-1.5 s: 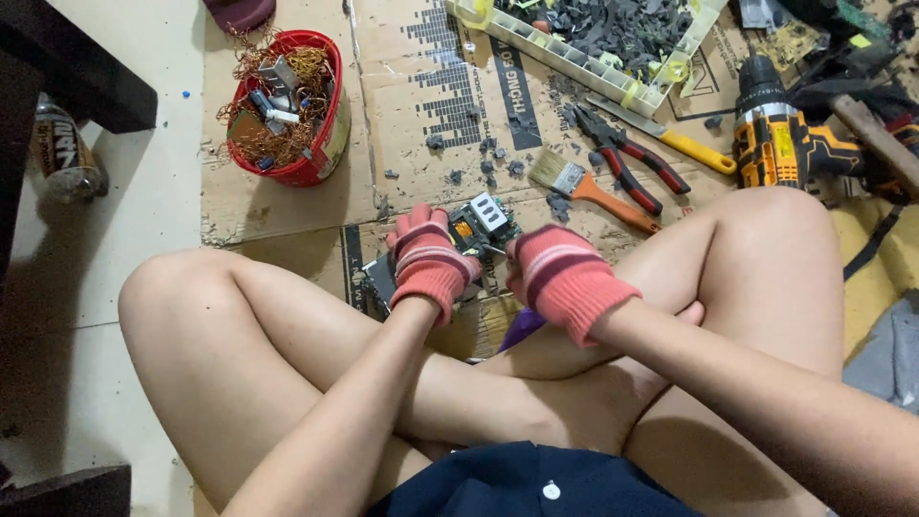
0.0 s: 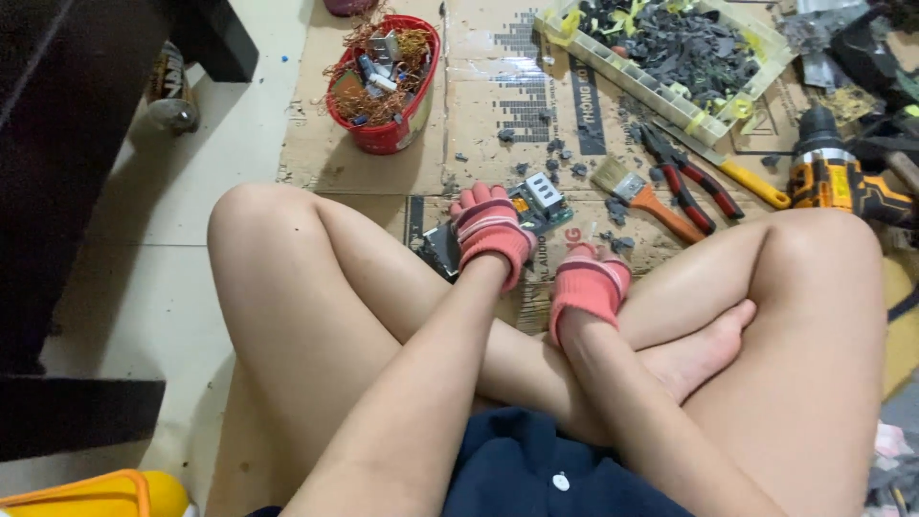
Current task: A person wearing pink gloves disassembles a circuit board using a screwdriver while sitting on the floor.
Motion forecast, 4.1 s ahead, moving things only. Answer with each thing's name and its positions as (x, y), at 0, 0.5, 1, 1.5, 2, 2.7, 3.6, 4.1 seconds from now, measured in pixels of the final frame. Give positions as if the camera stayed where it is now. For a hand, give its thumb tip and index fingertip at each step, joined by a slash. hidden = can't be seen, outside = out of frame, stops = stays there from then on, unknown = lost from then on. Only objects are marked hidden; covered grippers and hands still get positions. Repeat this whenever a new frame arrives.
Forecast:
small screwdriver: hidden (564, 248) (568, 248) (570, 249) (568, 239) (568, 237) (560, 228) hidden
left hand: (528, 236)/(500, 198) (527, 236)/(501, 197) (526, 237)/(501, 196) (528, 236)/(500, 197) (527, 239)/(501, 197) (531, 234)/(501, 196) (528, 238)/(500, 193) (518, 207)/(498, 198)
right hand: (563, 223)/(573, 230) (557, 256)/(566, 247) (566, 254)/(570, 244) (565, 254)/(568, 244) (567, 243)/(565, 236) (560, 246)/(569, 239) (564, 237)/(568, 236) (514, 260)/(515, 253)

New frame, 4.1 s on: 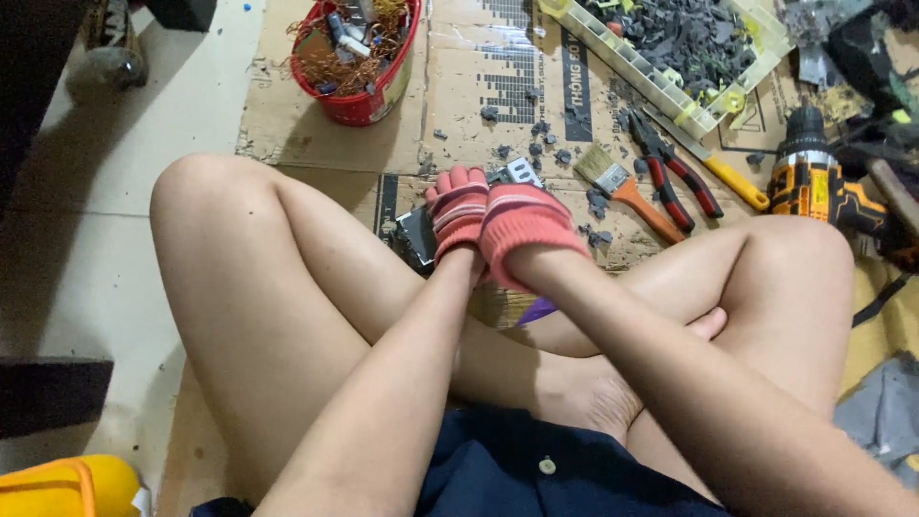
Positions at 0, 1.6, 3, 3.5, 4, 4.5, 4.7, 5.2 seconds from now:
green circuit board: (462, 215) (472, 213) (472, 212) (473, 212) (475, 211) (469, 194) stops
small screwdriver: hidden (534, 220) (502, 226) (537, 231) (572, 236) (627, 214) (656, 217) (648, 214)
left hand: (496, 193)/(476, 181) (506, 223)/(484, 179) (502, 217)/(483, 185) (487, 207)/(473, 184) (495, 209)/(467, 196) (492, 190)/(462, 159) (458, 175)/(477, 174) (452, 205)/(471, 228)
right hand: (486, 253)/(487, 244) (538, 224)/(537, 231) (468, 270)/(484, 262) (462, 244)/(480, 242) (554, 230)/(560, 233) (635, 222)/(631, 207) (660, 215)/(643, 210) (664, 216)/(624, 230)

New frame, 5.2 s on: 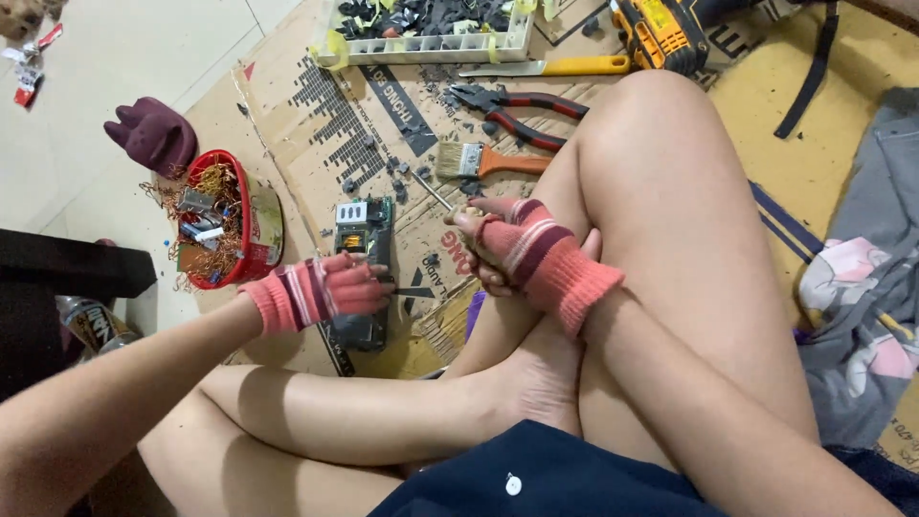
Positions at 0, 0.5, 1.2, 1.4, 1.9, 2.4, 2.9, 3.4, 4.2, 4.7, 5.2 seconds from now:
green circuit board: (363, 273) (355, 269) (385, 268) (368, 281) (370, 286) (368, 287) (370, 287) (371, 290) (365, 293) (374, 295) (376, 289)
small screwdriver: (452, 213) (449, 212) (444, 224) (458, 233) (439, 229) (422, 230) (399, 229) (409, 232) (423, 236) (408, 224) (410, 226)
left hand: (358, 287)/(382, 296) (376, 295)/(375, 295) (421, 294)/(389, 250) (403, 271)/(374, 253) (372, 235)/(375, 248) (372, 235)/(373, 248) (382, 234)/(377, 244) (397, 230)/(389, 233) (391, 224)/(386, 234) (398, 232)/(391, 237) (410, 231)/(391, 235)
right hand: (462, 206)/(449, 237) (452, 220)/(459, 213) (453, 225)/(461, 236) (452, 225)/(470, 227) (446, 219)/(454, 233) (432, 215)/(438, 234) (414, 235)/(425, 230) (424, 251)/(437, 245) (423, 238)/(436, 235) (409, 221)/(428, 228) (391, 289)/(412, 277)

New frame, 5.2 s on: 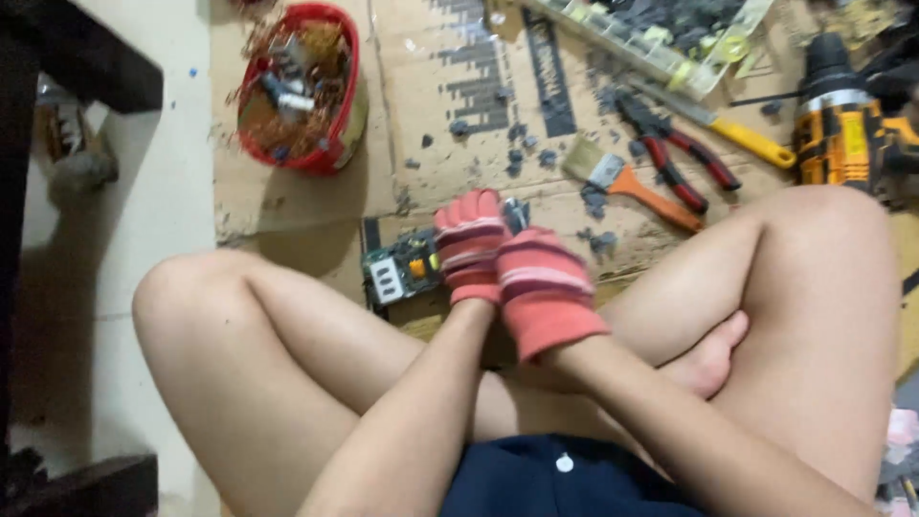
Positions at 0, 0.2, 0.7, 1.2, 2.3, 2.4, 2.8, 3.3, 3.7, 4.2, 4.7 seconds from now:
small screwdriver: (548, 222) (549, 223) (552, 227) (558, 212) (551, 233) (546, 232) (530, 245) (539, 242) (561, 213) (550, 223) (505, 197)
left hand: (510, 216)/(488, 210) (498, 211)/(488, 212) stops
right hand: (493, 273)/(510, 269) (529, 273)/(543, 266) (559, 244)/(559, 223) (575, 222)/(560, 206) (641, 254)/(634, 217) (536, 238)/(532, 220) (528, 251)/(534, 250) (539, 257)/(539, 243) (586, 222)/(561, 200) (563, 237)/(547, 218) (521, 212)/(532, 205)

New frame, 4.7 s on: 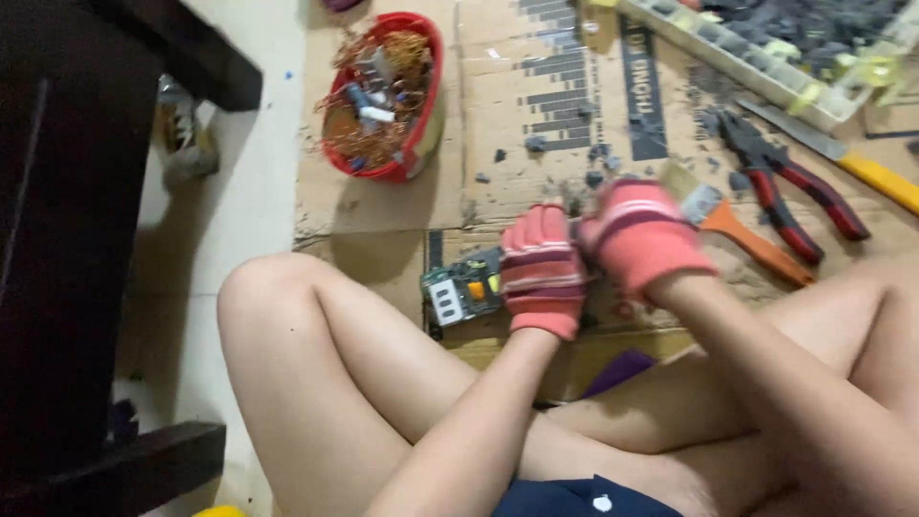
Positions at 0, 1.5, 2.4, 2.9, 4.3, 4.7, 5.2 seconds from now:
small screwdriver: (580, 220) (644, 277) (605, 278) hidden (623, 289) (644, 293) (659, 268)
right hand: (596, 238)/(610, 230) (672, 278)/(652, 283) (617, 297)/(624, 285) (599, 313)/(610, 299) (618, 291)/(625, 288) (665, 299)/(653, 288) (660, 267)/(672, 272)

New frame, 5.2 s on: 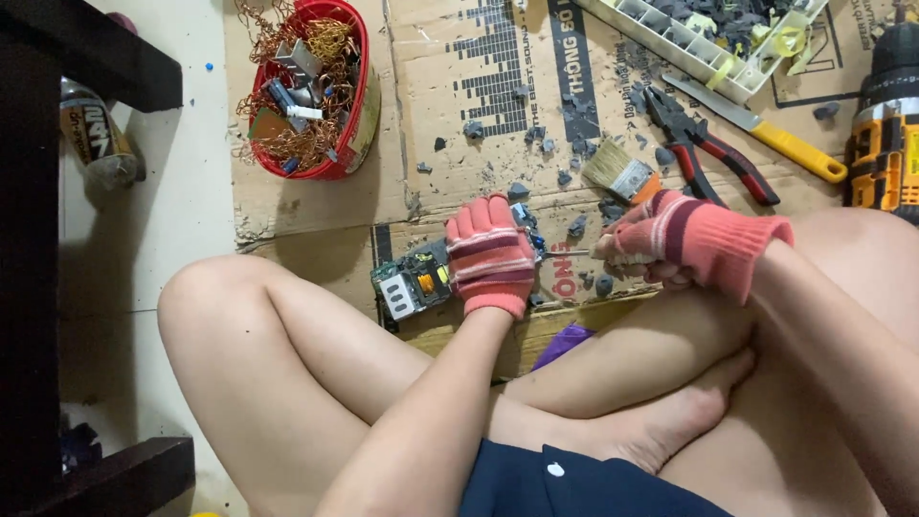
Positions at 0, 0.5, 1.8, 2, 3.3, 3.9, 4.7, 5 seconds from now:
small screwdriver: (596, 251) (599, 247) (589, 256) (592, 256) (587, 249) (582, 261) (554, 261) (563, 276)
left hand: (504, 224)/(502, 217) (503, 225)/(501, 214) (511, 230)/(503, 211) (506, 227)/(501, 216) (509, 225)/(502, 215) (516, 225)/(504, 209) (517, 223)/(504, 211) (533, 239)/(503, 208)
right hand: (596, 250)/(608, 254) (609, 251)/(603, 237) (613, 258)/(595, 242) (601, 266)/(601, 251) (593, 247)/(620, 256) (595, 256)/(593, 267) (551, 274)/(555, 257) (560, 285)/(568, 264)

